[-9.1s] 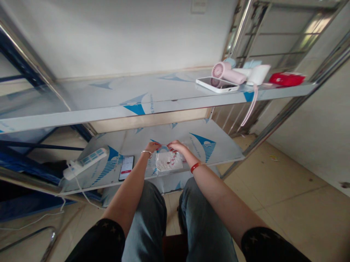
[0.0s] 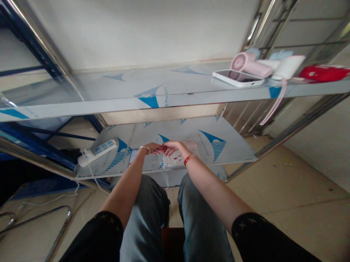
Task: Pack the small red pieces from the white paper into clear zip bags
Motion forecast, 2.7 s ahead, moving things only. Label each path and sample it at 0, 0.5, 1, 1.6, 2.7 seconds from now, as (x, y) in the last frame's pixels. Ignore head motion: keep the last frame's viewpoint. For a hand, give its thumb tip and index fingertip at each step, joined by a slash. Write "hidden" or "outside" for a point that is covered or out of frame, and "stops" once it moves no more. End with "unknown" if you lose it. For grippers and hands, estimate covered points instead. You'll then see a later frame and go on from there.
left hand: (163, 149)/(163, 151) (163, 149)/(162, 150) (162, 149)/(161, 149) (160, 145)/(162, 147) (162, 145)/(164, 141)

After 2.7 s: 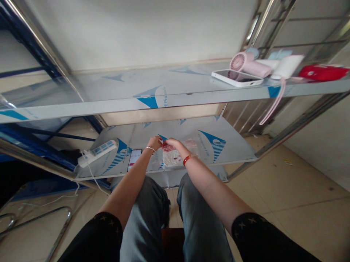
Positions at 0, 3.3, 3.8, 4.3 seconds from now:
left hand: (161, 145)/(164, 142) (171, 152)/(170, 149) (159, 168)/(163, 151) (162, 161)/(160, 150)
right hand: (159, 143)/(161, 146) (194, 155)/(195, 153) (191, 143)/(194, 140) (188, 141)/(192, 136)

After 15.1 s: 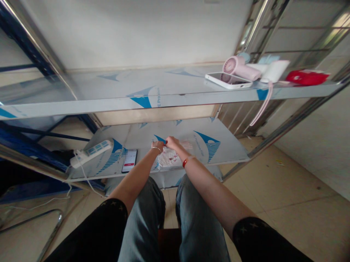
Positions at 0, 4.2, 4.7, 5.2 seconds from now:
right hand: (163, 146)/(166, 144) (174, 159)/(174, 156) unknown

